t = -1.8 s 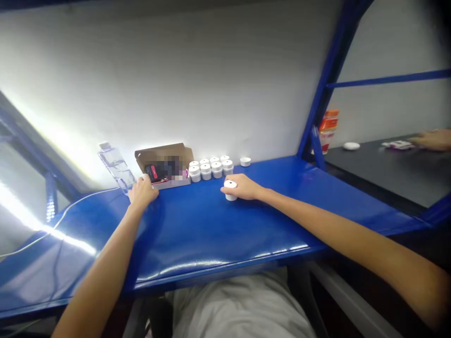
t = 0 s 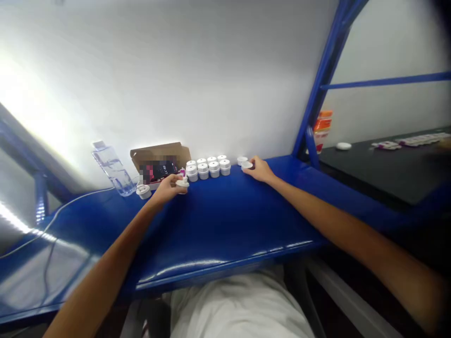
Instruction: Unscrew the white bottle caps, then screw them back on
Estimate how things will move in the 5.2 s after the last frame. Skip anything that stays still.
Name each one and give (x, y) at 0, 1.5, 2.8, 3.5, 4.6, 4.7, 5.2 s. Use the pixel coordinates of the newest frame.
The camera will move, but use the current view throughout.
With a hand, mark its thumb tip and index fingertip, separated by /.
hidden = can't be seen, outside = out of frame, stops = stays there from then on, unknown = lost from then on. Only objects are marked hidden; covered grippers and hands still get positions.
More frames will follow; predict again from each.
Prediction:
small white bottle: (182, 187) (156, 190) stops
small white bottle: (225, 167) (210, 192) (202, 187) (205, 190) (206, 190) (204, 191) (187, 191)
white bottle cap: hidden (219, 192) (235, 172) (227, 171) (233, 163) stops
left hand: (186, 190)/(183, 181) (216, 203)/(211, 182) (203, 181)/(196, 187) (206, 185)/(200, 189) (209, 191)/(201, 187) (209, 196)/(202, 185) (191, 194)/(185, 186)
right hand: (245, 170)/(250, 165) (210, 181)/(214, 188) (231, 174)/(240, 173) (222, 190)/(219, 183) (223, 183)/(227, 172) (224, 183)/(226, 170) (223, 168)/(222, 164)

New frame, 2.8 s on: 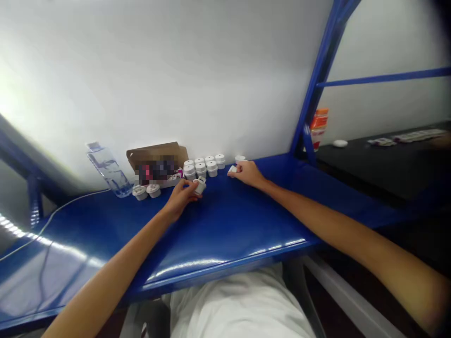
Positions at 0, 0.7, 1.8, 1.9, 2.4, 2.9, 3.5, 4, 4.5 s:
small white bottle: (199, 187) (202, 189) (204, 190) (201, 191) (185, 191) (177, 190) (164, 188) stops
small white bottle: (220, 161) (220, 161) (220, 161) (220, 161) (219, 165) (225, 183) (202, 188) (194, 185) (200, 189)
white bottle cap: (233, 171) (225, 171) (231, 162) stops
white bottle cap: hidden hidden hidden hidden hidden hidden (207, 187) (228, 170) (233, 167)
left hand: (200, 181)/(194, 187) (204, 184)/(198, 189) (206, 191)/(199, 187) (207, 195)/(200, 185) (189, 194)/(183, 186) (178, 188)/(177, 176) (201, 180)/(200, 186) (196, 181)/(195, 183) (202, 185)/(201, 187)
right hand: (229, 173)/(238, 173) (220, 189)/(217, 182) (221, 183)/(225, 171) (222, 182)/(224, 170) (220, 168)/(220, 163) (220, 180)/(225, 179) (206, 183)/(206, 188) (229, 175)/(230, 169) (221, 184)/(221, 179)

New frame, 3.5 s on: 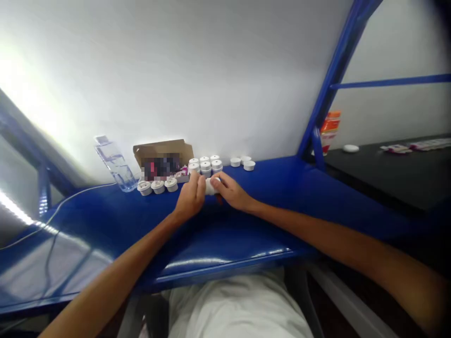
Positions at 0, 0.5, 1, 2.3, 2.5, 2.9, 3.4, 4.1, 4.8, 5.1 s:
small white bottle: (209, 186) (199, 183) (205, 187) (188, 189) (181, 179) stops
small white bottle: (217, 166) (217, 166) (217, 166) (217, 168) (218, 182) (219, 193) (208, 188) (194, 182) (201, 185) (202, 186)
white bottle cap: (215, 185) (234, 170) (239, 167) stops
white bottle cap: hidden hidden hidden hidden hidden hidden (216, 188) (220, 173) (227, 172) (226, 164)
left hand: (206, 178)/(204, 184) (200, 178)/(199, 181) (207, 183)/(205, 185) (191, 194)/(191, 186) (182, 190)/(183, 187) (186, 186)/(189, 177) (206, 190)/(206, 182) (192, 172)/(197, 182) (199, 177)/(201, 184) (200, 176)/(201, 185)
right hand: (212, 181)/(211, 187) (234, 175)/(235, 169) (225, 183)/(225, 178) (218, 175)/(213, 163) (214, 183)/(215, 176) (211, 194)/(220, 192) (211, 179)/(216, 188) (221, 179)/(215, 172) (227, 176)/(230, 173) (222, 184)/(223, 177)

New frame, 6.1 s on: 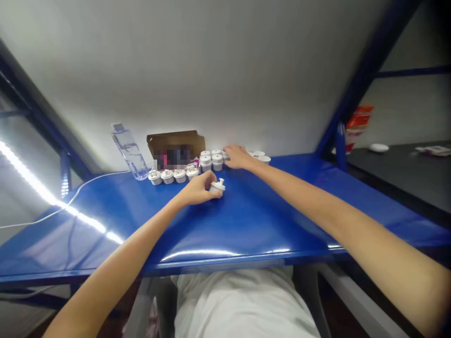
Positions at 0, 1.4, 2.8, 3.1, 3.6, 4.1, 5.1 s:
small white bottle: (217, 187) (151, 188) stops
small white bottle: (226, 155) (232, 185) (216, 183) (217, 185) (205, 182) (182, 184) (167, 185)
small white bottle: (217, 162) (217, 162) (217, 162) (217, 162) (217, 162) (217, 162) (222, 187)
left hand: (221, 194)/(217, 184) (163, 184)/(150, 174) (217, 185)/(209, 181) (217, 193)/(216, 178) (207, 188)/(203, 179) (185, 188)/(183, 181) (178, 185)/(179, 177)
right hand: (227, 160)/(224, 153) (225, 185)/(228, 184) (240, 171)/(240, 164) (236, 174)/(235, 170) (232, 178)/(232, 170) (221, 170)/(216, 155) (216, 172)/(224, 184)

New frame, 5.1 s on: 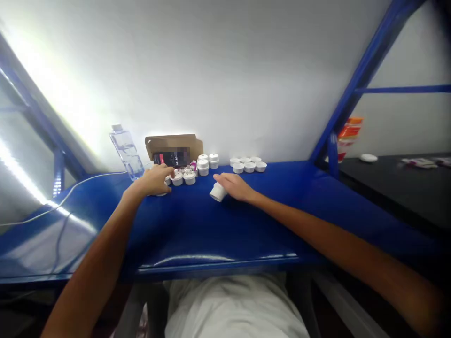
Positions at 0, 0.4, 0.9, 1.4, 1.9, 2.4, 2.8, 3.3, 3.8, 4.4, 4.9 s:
small white bottle: (218, 192) (215, 185) (199, 174) (201, 185) (190, 188) (175, 185) stops
small white bottle: (203, 168) (203, 168) (203, 168) (203, 168) (203, 168) (203, 168) (204, 167) (217, 193) (204, 182) (202, 186) (196, 187)
white bottle cap: hidden (222, 186) (224, 177) (225, 174) (225, 161) stops
white bottle cap: hidden hidden hidden hidden hidden hidden hidden hidden (211, 182) (225, 173) (227, 168)
left hand: (174, 188)/(175, 180) (224, 191)/(216, 185) (199, 176)/(196, 173) (203, 188)/(201, 178) (192, 191)/(192, 181) (176, 189)/(176, 179) (186, 184)/(184, 176) (221, 202)/(217, 183) (202, 172)/(203, 181) (206, 192)/(203, 182) (201, 188)/(202, 180)
right hand: (213, 176)/(220, 188) (216, 172)/(216, 188) (222, 181)/(220, 174) (221, 182)/(225, 181) (220, 189)/(220, 185) (220, 189)/(220, 186) (209, 176)/(202, 162) (212, 184)/(218, 191) (209, 183)/(208, 182) (224, 178)/(223, 170) (216, 188)/(214, 178)

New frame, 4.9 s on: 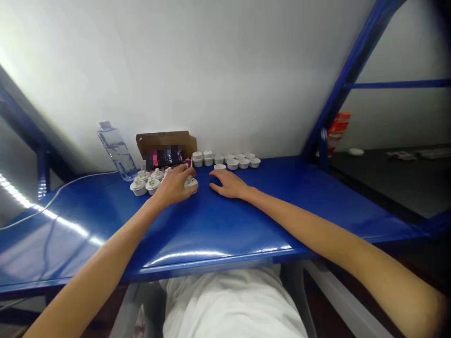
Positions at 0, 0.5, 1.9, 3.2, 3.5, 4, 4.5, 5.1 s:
small white bottle: (209, 158) (209, 158) (216, 190) (210, 196) (206, 202) (206, 202) (186, 201) (174, 194)
small white bottle: (197, 159) (197, 159) (197, 159) (197, 159) (197, 159) (197, 159) (197, 159) (196, 174)
white bottle cap: hidden hidden (223, 189) (225, 172) (227, 171) (235, 170) stops
left hand: (196, 186)/(196, 178) (190, 182)/(186, 179) (220, 197)/(217, 181) (210, 206)/(215, 192) (207, 213)/(211, 197) (206, 213)/(212, 198) (186, 211)/(188, 195) (177, 203)/(175, 188)
right hand: (211, 186)/(208, 176) (211, 183)/(212, 171) (211, 174)/(215, 190) (224, 177)/(229, 171) (225, 177)/(230, 169) (232, 175)/(239, 164) (219, 167)/(220, 158) (202, 171)/(201, 165)

